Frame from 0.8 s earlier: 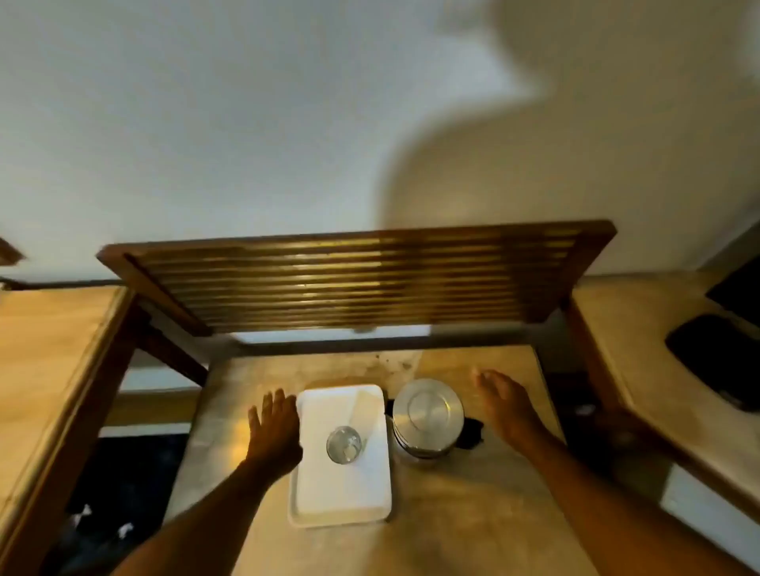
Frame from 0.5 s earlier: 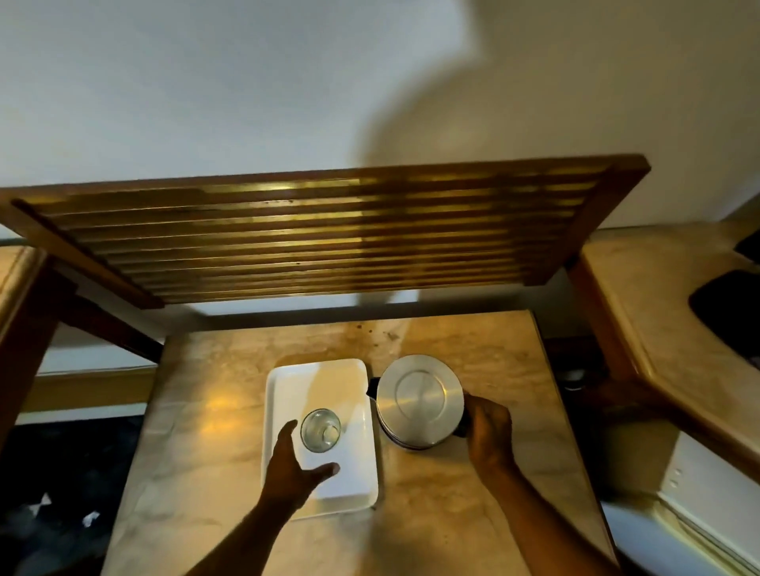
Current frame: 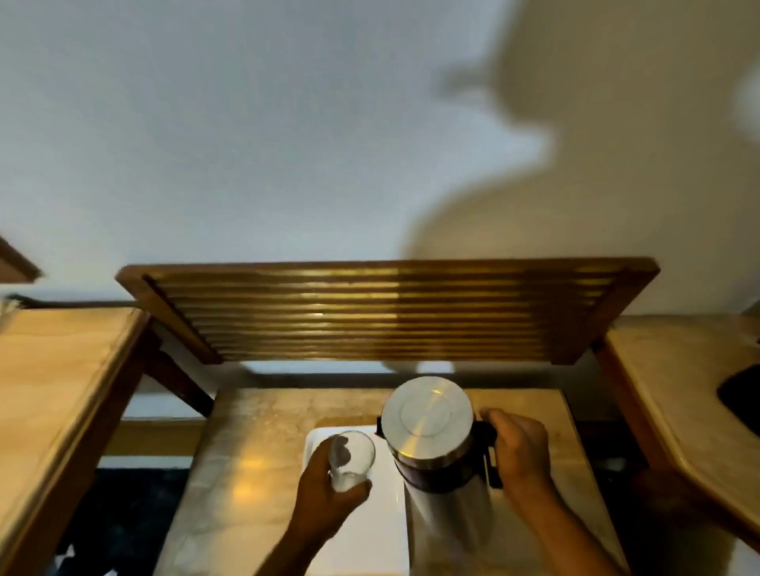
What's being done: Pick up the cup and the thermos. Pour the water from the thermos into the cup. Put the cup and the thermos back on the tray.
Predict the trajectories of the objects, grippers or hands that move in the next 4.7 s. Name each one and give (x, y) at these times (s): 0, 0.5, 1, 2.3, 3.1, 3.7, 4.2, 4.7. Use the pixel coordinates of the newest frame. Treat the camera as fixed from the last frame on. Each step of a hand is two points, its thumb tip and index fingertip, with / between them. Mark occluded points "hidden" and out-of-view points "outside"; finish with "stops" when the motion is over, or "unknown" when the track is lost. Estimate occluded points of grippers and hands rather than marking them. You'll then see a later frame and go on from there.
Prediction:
clear drinking glass: (350, 463) (224, 339) hidden (197, 129) outside (306, 314) (345, 457) (362, 492)
steel thermos with blue band: (439, 463) hidden hidden hidden hidden (447, 330) (453, 445) (457, 470)
left hand: (369, 490)/(347, 443) (292, 365)/(257, 249) unknown
right hand: (484, 415)/(479, 438) outside unknown

